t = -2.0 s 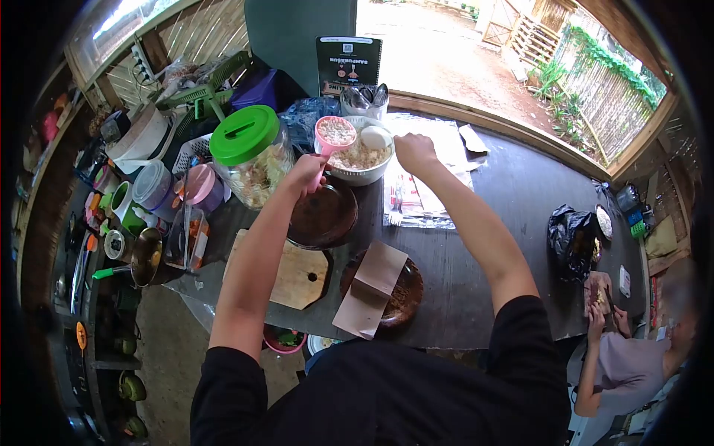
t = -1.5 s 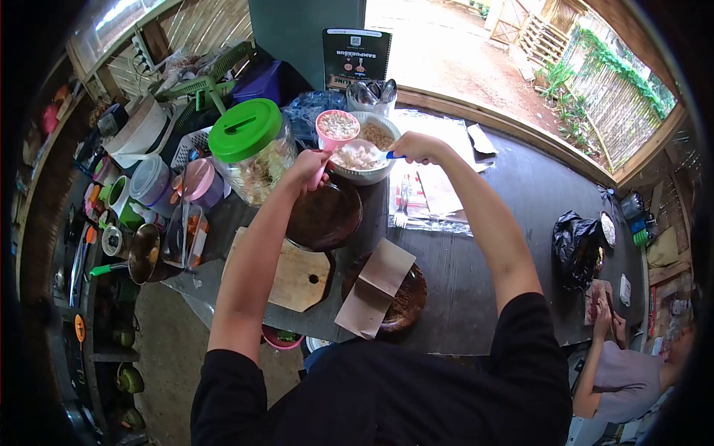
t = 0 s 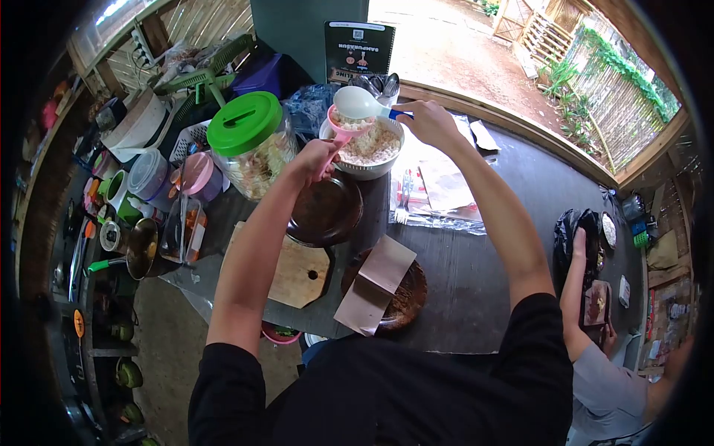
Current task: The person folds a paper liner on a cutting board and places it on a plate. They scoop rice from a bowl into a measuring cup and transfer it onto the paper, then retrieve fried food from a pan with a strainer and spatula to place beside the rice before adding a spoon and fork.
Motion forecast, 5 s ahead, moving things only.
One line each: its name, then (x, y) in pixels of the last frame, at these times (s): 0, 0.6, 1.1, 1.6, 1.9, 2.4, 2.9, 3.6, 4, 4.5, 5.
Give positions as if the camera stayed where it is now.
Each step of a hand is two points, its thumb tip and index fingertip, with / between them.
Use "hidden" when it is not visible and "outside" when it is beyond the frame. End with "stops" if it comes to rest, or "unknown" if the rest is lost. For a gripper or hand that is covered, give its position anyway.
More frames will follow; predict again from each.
pink measuring cup: (347, 123) (337, 122) (333, 120) (342, 119) (349, 121) (351, 125) (345, 125) (335, 120) (328, 117) (348, 123) (354, 131)
white rice spoon with blue handle: (366, 106) (372, 135) (369, 145) (381, 99) (379, 96) (367, 112) (375, 120) (362, 145) (377, 135) (378, 100) (377, 117)
left hand: (341, 140)/(344, 144) (333, 138)/(334, 150) (327, 136)/(331, 148) (333, 138)/(330, 151) (339, 138)/(338, 148) (342, 138)/(339, 150) (337, 139)/(334, 151) (327, 137)/(326, 150) (321, 132)/(323, 144) (335, 145)/(336, 150) (340, 152)/(343, 153)
right hand: (401, 116)/(397, 108) (396, 143)/(392, 135) (397, 149)/(391, 147) (417, 116)/(414, 108) (410, 116)/(404, 108) (394, 123)/(394, 117) (405, 133)/(404, 132) (385, 150)/(384, 151) (407, 140)/(404, 138) (415, 115)/(411, 104) (407, 129)/(408, 126)

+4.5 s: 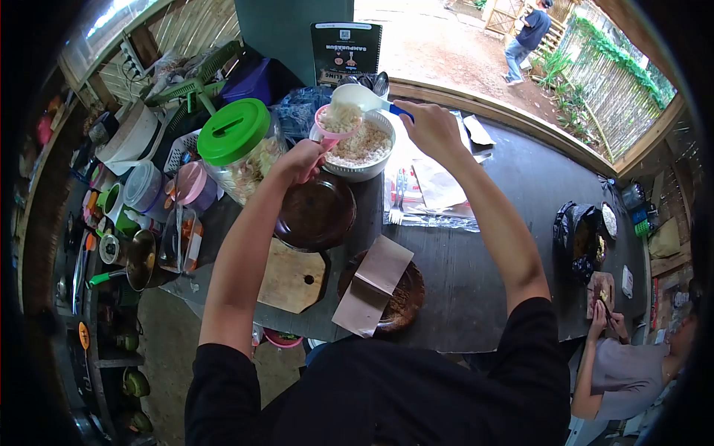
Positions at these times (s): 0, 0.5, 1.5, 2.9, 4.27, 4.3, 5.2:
white rice spoon with blue handle: (365, 100) (365, 117) (360, 119) (369, 112) (378, 134) (376, 135) (368, 89)
molded portion of rice: hidden (346, 132) (341, 129) (342, 123) stops
left hand: (324, 148)/(326, 154) (330, 155)/(333, 156) (325, 150)/(327, 155) (331, 146)/(336, 149) (327, 140)/(324, 134) (328, 140)/(325, 134) (332, 140)/(330, 150)
right hand: (403, 113)/(399, 102) (396, 128)/(397, 125) (392, 127)/(389, 129) (398, 128)/(398, 122) (402, 141)/(398, 139) (399, 143)/(394, 142) (401, 111)/(398, 98)

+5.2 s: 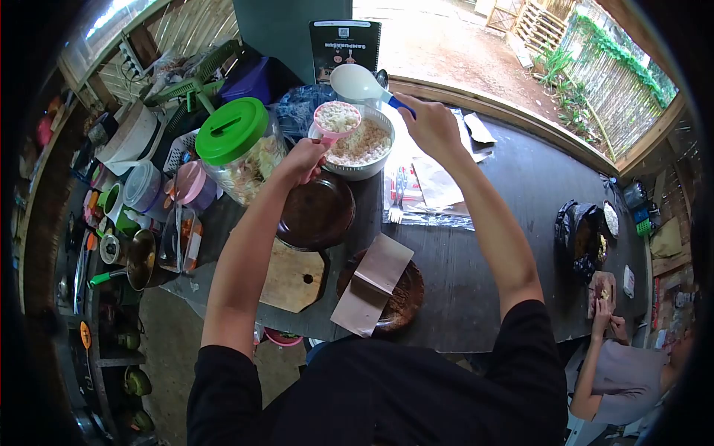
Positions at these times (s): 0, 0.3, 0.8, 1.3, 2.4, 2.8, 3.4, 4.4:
pink measuring cup: (337, 123) (347, 130) (344, 126) (338, 125) (324, 125) (338, 136) (395, 218) (413, 255)
white rice spoon with blue handle: (366, 87) (363, 107) (363, 105) (369, 108) (373, 126) (363, 149) stops
molded portion of rice: (338, 117) (349, 125) (345, 122) (340, 120) (325, 121) (339, 133) (398, 220) (405, 256)
left hand: (330, 139)/(329, 148) (339, 149)/(342, 152) (333, 146)/(338, 145) (329, 144)/(333, 148) (318, 149)/(322, 155) (331, 160)/(331, 153) (387, 260)/(376, 227) (363, 290)/(362, 286)
right hand: (400, 109)/(396, 96) (394, 121)/(395, 112) (394, 117)/(395, 108) (398, 122)/(400, 122) (396, 138)/(398, 135) (405, 146)/(411, 135) (395, 253)/(385, 251) (420, 287)/(416, 275)

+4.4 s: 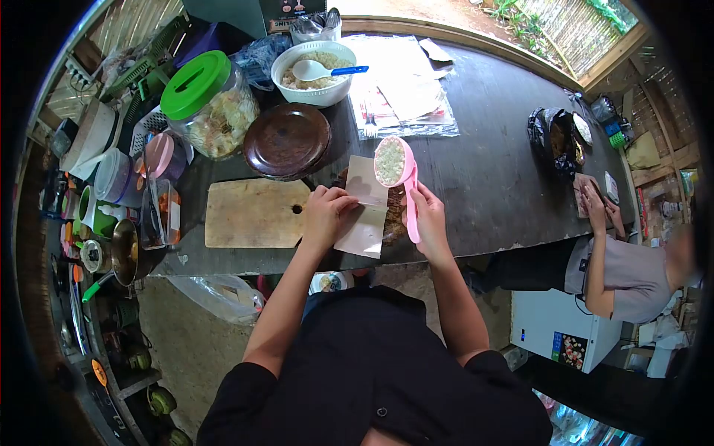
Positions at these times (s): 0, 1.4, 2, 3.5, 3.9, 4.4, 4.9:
pink measuring cup: (396, 166) (339, 146) (303, 73) (303, 73) (303, 73) (303, 73) hidden
molded portion of rice: (389, 162) (369, 171) (369, 171) (369, 171) (369, 171) hidden hidden
left hand: (355, 204)/(354, 200) (324, 147)/(329, 141) (313, 99)/(304, 84) (304, 312)/(300, 302) (319, 432)/(320, 429) (334, 445)/(335, 442) (212, 435)/(212, 433)
right hand: (412, 187)/(405, 178) (361, 180)/(353, 168) (339, 104)/(334, 98) (385, 242)/(383, 235) (317, 358)/(310, 352) (290, 350)/(290, 347) (199, 335)/(202, 335)

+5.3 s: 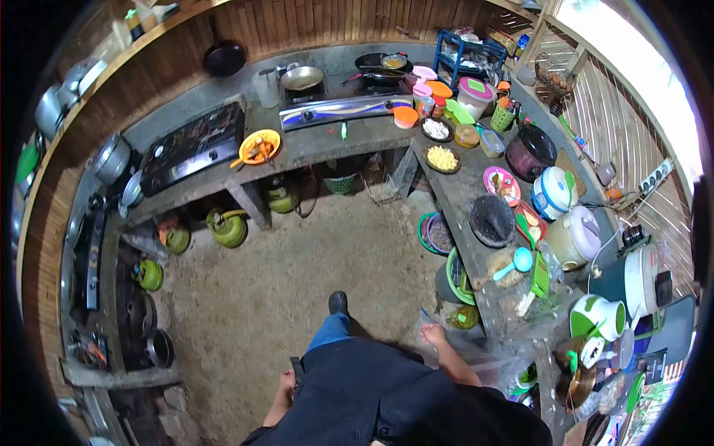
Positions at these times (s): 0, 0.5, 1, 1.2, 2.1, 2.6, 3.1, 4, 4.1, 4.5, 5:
metal mesh strainer: (393, 61) (393, 61) (393, 61) (393, 61) (384, 49) (375, 49) (377, 53) (386, 51) (388, 44) (385, 56) (382, 58)
long metal spatula: (390, 74) (390, 74) (390, 74) (390, 74) (403, 66) (409, 64) (408, 54) (398, 57) (400, 51) (398, 62) (396, 64)
left hand: (292, 362)/(293, 365) (290, 202)/(290, 201) (342, 88)/(342, 90) (351, 65)/(350, 70) (364, 56)/(367, 57) (357, 57)/(359, 58) (359, 60)/(362, 61) (366, 58)/(369, 59) (367, 53)/(370, 54) (367, 63)/(369, 64) (366, 67)/(367, 68)
right hand: (420, 325)/(420, 327) (419, 265)/(420, 266) (423, 122)/(424, 124) (419, 80)/(420, 80) (417, 73)/(414, 66) (419, 75)/(418, 66) (417, 64)/(417, 58) (408, 64)/(407, 57) (409, 59)/(408, 52) (408, 68)/(408, 63) (407, 70)/(406, 64)

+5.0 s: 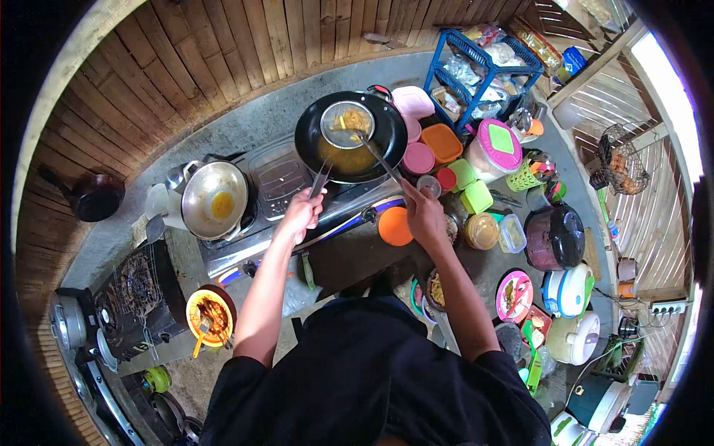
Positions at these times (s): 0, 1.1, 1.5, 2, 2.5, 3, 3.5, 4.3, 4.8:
metal mesh strainer: (347, 125) (342, 131) (351, 99) (353, 140) (344, 106) (344, 136) (350, 136) (345, 134) (344, 102)
long metal spatula: (380, 159) (389, 162) (394, 138) (389, 156) (404, 135) (396, 148) (391, 158) (393, 150) (397, 136)
left hand: (322, 192)/(325, 190) (317, 199)/(321, 194) (315, 184)/(322, 178) (321, 204)/(327, 200) (307, 192)/(314, 186) (318, 202)/(324, 197) (322, 200)/(327, 195) (313, 199)/(318, 196) (309, 186)/(316, 179)
right hand: (410, 196)/(407, 176) (424, 198)/(417, 180) (430, 190)/(426, 168) (414, 183)/(409, 167) (429, 181)/(428, 163) (417, 190)/(416, 174) (414, 189)/(413, 174) (438, 184)/(429, 165) (440, 180)/(434, 162)

